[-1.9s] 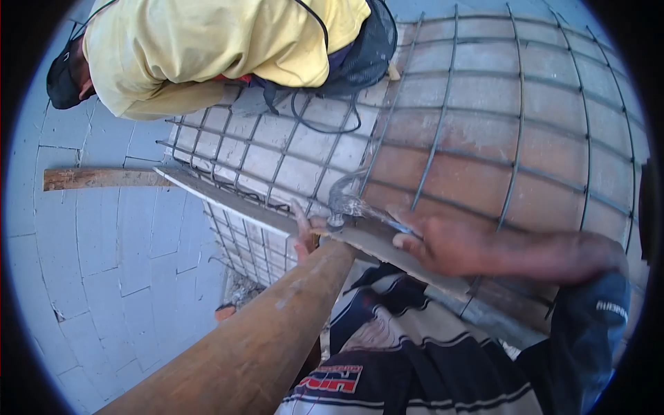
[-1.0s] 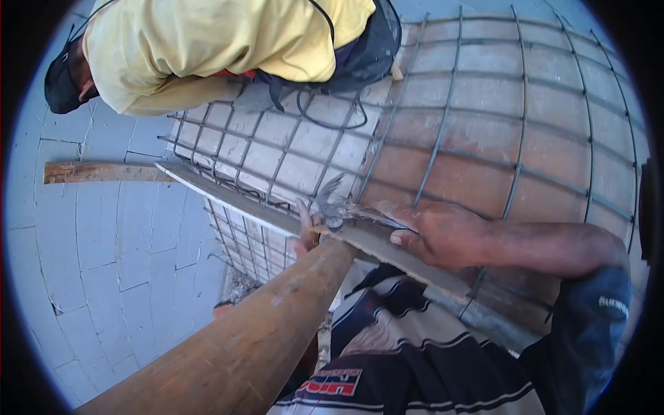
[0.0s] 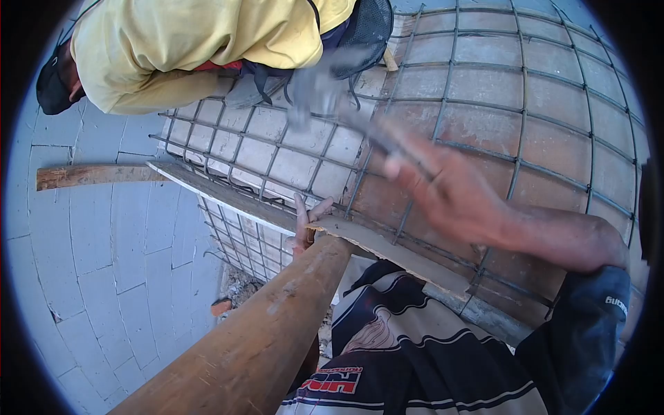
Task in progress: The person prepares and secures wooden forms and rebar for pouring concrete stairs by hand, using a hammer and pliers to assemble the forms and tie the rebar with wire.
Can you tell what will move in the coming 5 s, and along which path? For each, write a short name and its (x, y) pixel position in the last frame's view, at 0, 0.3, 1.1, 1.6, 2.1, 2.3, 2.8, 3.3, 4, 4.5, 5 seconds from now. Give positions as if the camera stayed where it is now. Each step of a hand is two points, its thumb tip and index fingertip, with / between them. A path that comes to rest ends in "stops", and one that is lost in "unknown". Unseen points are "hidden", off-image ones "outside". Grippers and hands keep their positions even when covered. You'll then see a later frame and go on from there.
steel claw hammer: (373, 132) (378, 210) (386, 200) (384, 145) (507, 225) (502, 285) (535, 365) (538, 414) outside (418, 363) (413, 353)
left hand: (286, 233)/(298, 195) (285, 241)/(300, 191) (289, 240)/(305, 195) (335, 301)/(322, 286) (454, 290)/(418, 275) (454, 283)/(417, 264) (461, 278)/(431, 247) (462, 284)/(432, 251) (447, 328)/(430, 271) (357, 335)/(349, 320) (349, 367)/(346, 365)
right hand: (391, 183)/(381, 153) (390, 220)/(385, 197) (393, 218)/(395, 203) (392, 172)/(402, 151) (389, 147)/(407, 97) (467, 266)/(488, 150) (512, 414)/(553, 306) outside/(553, 380) outside (408, 365)/(411, 354) (399, 361)/(406, 345)

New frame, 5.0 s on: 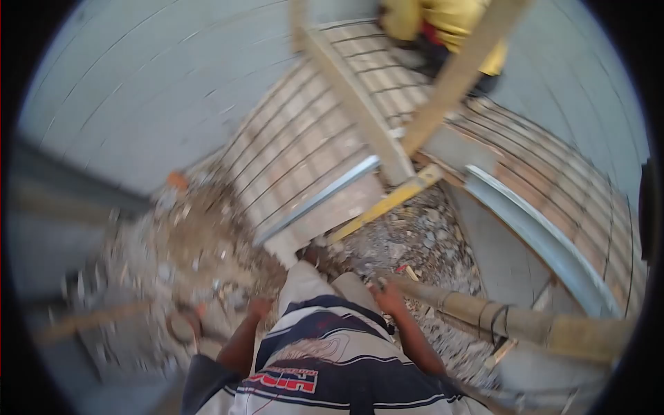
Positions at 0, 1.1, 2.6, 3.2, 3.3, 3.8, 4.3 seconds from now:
steel claw hammer: (384, 289) (412, 281) (256, 288) (258, 280) (261, 282) (272, 282) (256, 284)
left hand: (275, 300)/(268, 300) (252, 343)/(255, 343) (232, 310)/(238, 313) (223, 301)/(227, 304) (223, 305)/(227, 309) (230, 296)/(233, 300) (229, 302)/(228, 307)
right hand: (370, 286)/(377, 282) (398, 279)/(407, 275) (255, 293)/(261, 292) (255, 284)/(263, 283) (258, 288)/(265, 288) (269, 289)/(276, 286) (252, 290)/(258, 288)

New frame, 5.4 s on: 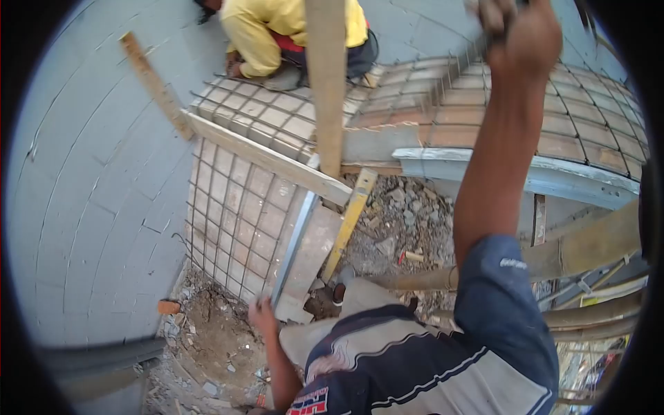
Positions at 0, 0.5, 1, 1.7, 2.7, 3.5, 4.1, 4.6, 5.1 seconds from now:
steel claw hammer: (488, 36) (475, 16) (420, 16) (428, 69) (437, 86) (439, 82) (441, 98) (439, 96) (439, 113)
small metal nail: hidden (398, 113) (395, 112) (408, 128) (409, 130) (408, 139) (409, 137) (410, 138) (409, 143)
left hand: (264, 298)/(262, 297) (406, 117)/(406, 118) (401, 113)/(399, 119) (409, 128)/(407, 131) (410, 129)/(411, 134) (406, 138)/(408, 141) (407, 134)/(409, 138) (407, 136)/(409, 139) (401, 140)/(404, 143)
right hand: outside outside outside (419, 66)/(428, 74) (433, 84)/(435, 91) (438, 83)/(432, 86) (443, 99)/(437, 98) (439, 94)/(437, 102) (440, 111)/(437, 116)

